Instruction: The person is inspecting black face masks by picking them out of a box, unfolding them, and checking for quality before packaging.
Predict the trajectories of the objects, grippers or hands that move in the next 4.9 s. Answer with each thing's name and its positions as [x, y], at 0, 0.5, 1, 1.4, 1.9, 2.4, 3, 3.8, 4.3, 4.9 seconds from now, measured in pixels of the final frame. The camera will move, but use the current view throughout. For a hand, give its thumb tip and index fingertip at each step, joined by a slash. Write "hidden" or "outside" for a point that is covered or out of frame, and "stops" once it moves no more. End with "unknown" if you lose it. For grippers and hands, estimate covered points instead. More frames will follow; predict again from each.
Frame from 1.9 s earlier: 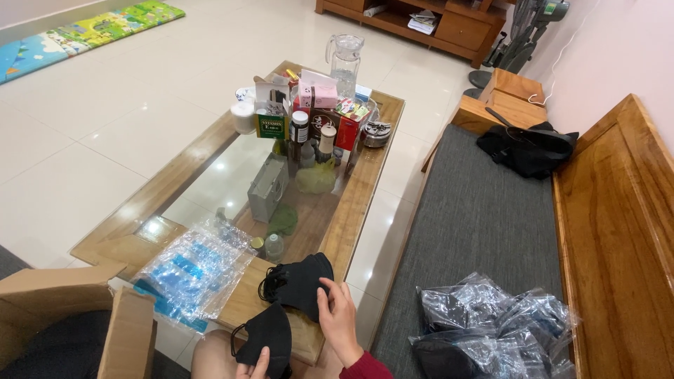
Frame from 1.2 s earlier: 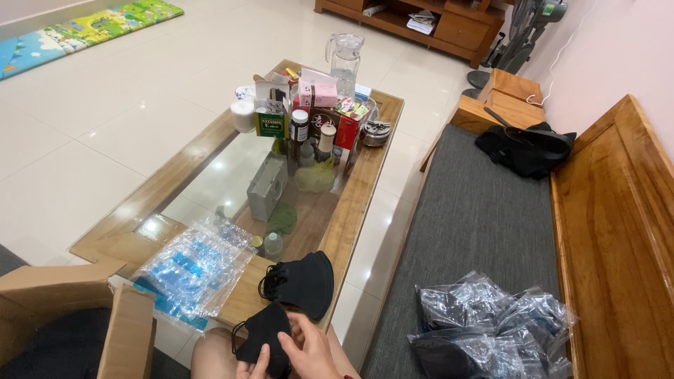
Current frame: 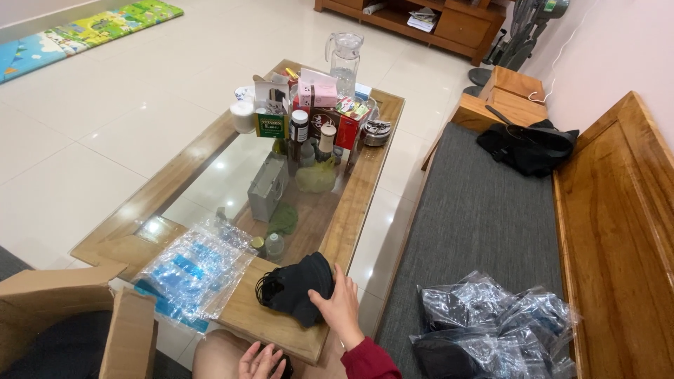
stack of black face masks: [300, 288] [292, 302] [287, 304] [286, 325] [285, 321] [285, 321] [285, 319] [288, 318] stops
left hand: [266, 353]/[258, 348] [262, 348]/[250, 338] [279, 327]/[255, 286] [283, 345]/[278, 304] [284, 340]/[283, 309] [288, 339]/[283, 304] [288, 337]/[278, 299] [282, 342]/[284, 302] [285, 341]/[285, 303] [284, 341]/[288, 307]
right hand: [312, 292]/[338, 266] [306, 308]/[321, 280] [299, 321]/[313, 273] [296, 338]/[293, 311] [297, 334]/[294, 310] [298, 335]/[294, 300] [300, 336]/[293, 289] [299, 335]/[294, 295] [304, 335]/[299, 297] [304, 339]/[300, 301]

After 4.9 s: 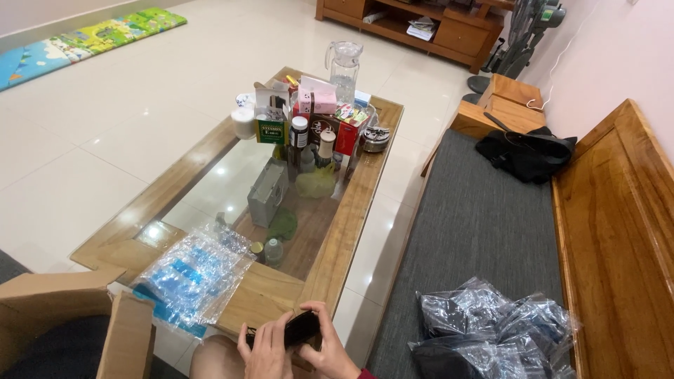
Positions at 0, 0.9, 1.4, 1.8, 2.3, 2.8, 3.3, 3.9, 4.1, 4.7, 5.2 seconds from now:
stack of black face masks: [292, 330] [292, 332] [293, 331] [287, 328] [277, 340] [296, 324] stops
left hand: [285, 351]/[289, 316] [290, 348]/[292, 318] [286, 349]/[291, 316] [269, 333]/[252, 313] [243, 334]/[270, 323] [247, 312]/[230, 286] [220, 301]/[214, 285] [203, 291]/[203, 291] [192, 288]/[192, 286] [188, 301]/[182, 295] [181, 299]/[178, 279]
right hand: [305, 348]/[302, 309] [301, 346]/[300, 318] [302, 346]/[300, 318] [297, 338]/[295, 314] [283, 348]/[287, 323] [299, 325]/[297, 312] stops

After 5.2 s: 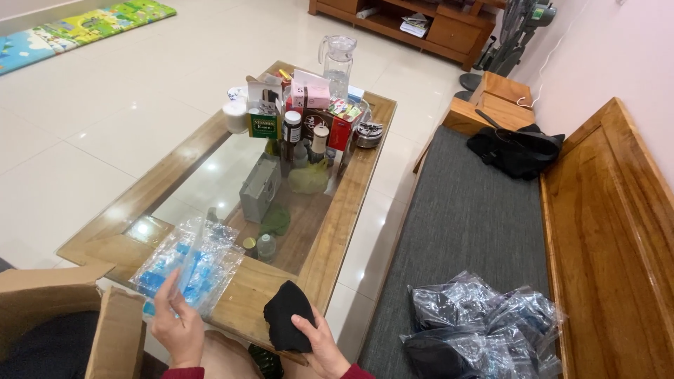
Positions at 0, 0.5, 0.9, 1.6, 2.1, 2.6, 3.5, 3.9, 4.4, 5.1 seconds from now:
stack of black face masks: [289, 317] [291, 315] [320, 309] [314, 313] [314, 312] [308, 322] [307, 325] [297, 316] [305, 326] [272, 334]
clear plastic bag with blue print: [190, 263] [144, 261] [219, 287] [253, 301] [255, 301] [258, 297] [284, 305] [277, 313] [301, 329] [276, 336]
left hand: [173, 293]/[169, 273] [104, 288]/[97, 275] [226, 324]/[236, 292] [286, 317]/[286, 308] [282, 317]/[283, 308] [276, 314]/[274, 310] [278, 331]/[255, 309] [288, 336]/[291, 322] [258, 343]/[268, 318] [254, 345]/[249, 323]
right hand: [295, 318]/[292, 302] [298, 318]/[293, 302] [329, 308]/[325, 297] [316, 315]/[322, 306] [316, 314]/[320, 305] [312, 321]/[314, 314] [311, 313]/[310, 313] [311, 319]/[301, 308] [316, 330]/[306, 311] [294, 343]/[308, 308]

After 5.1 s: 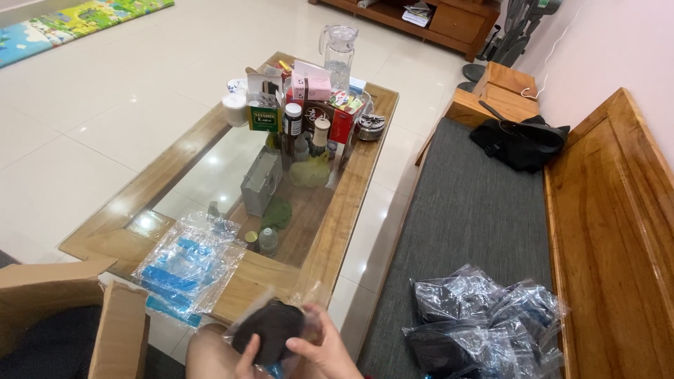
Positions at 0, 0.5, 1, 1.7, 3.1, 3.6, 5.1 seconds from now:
stack of black face masks: [271, 330] [293, 318] [294, 324] [349, 244] hidden hidden hidden
clear plastic bag with blue print: [274, 332] [292, 319] [293, 325] [348, 246] hidden hidden hidden
left hand: [253, 340]/[248, 318] [281, 343]/[257, 290] [284, 338]/[278, 316] outside/[181, 369] outside outside outside
right hand: [292, 339]/[306, 303] [295, 340]/[299, 304] [299, 341]/[304, 309] [356, 244]/[366, 226] [263, 333]/[260, 302] [245, 337]/[247, 302] [248, 331]/[250, 305]

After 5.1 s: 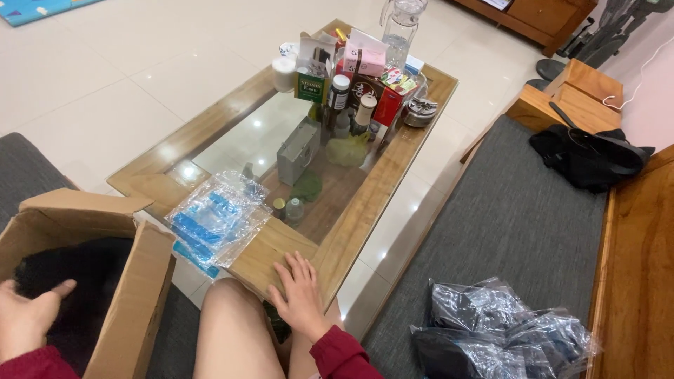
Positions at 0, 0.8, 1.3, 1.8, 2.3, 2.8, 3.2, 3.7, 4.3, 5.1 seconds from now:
stack of black face masks: [61, 282] [295, 284] [301, 285] [299, 288] [298, 287] [299, 283] [297, 284] [307, 260] [276, 279] [272, 286]
left hand: [66, 284]/[42, 278] [291, 301]/[288, 271] [296, 303]/[299, 271] [293, 304]/[301, 266] [288, 304]/[303, 264] [294, 305]/[298, 259] [290, 305]/[294, 259] [302, 303]/[291, 286] [283, 296]/[285, 286] [284, 302]/[283, 291]
right hand: [272, 288]/[277, 265] [310, 303]/[308, 271] [311, 302]/[319, 262] [310, 302]/[311, 277] [310, 304]/[311, 276] [312, 301]/[314, 266] [313, 302]/[312, 271] [309, 277]/[317, 261] [299, 292]/[313, 264] [303, 292]/[305, 283]

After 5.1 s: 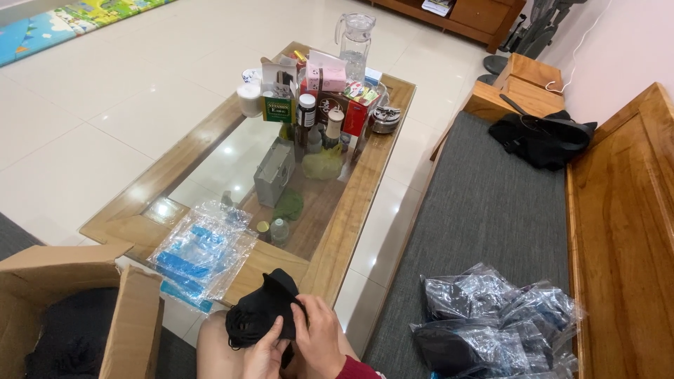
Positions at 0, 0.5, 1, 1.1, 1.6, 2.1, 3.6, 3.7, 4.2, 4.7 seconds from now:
stack of black face masks: [263, 310] [235, 314] [259, 309] [260, 307] [262, 308] [261, 309] [256, 313] [254, 316] [247, 314] [260, 307]
black face mask: [282, 293] [305, 272] [310, 274] [311, 274] [311, 274] [311, 274] [311, 274] [311, 274] hidden hidden
black face mask: hidden hidden hidden hidden hidden hidden [278, 290] [277, 293] [312, 275] [310, 277]
left hand: [278, 323]/[275, 313] [248, 325]/[245, 311] [271, 322]/[270, 310] [271, 322]/[271, 310] [273, 323]/[269, 310] [273, 323]/[268, 311] [278, 322]/[276, 312] [276, 326]/[276, 316] [259, 329]/[258, 319] [275, 323]/[273, 310]
right hand: [295, 310]/[295, 301] [320, 278]/[319, 278] [320, 286]/[331, 264] [318, 289]/[326, 271] [318, 290]/[324, 275] [317, 290]/[323, 275] [292, 312]/[289, 304] [293, 312]/[292, 304] [324, 285]/[330, 276] [321, 290]/[326, 272]

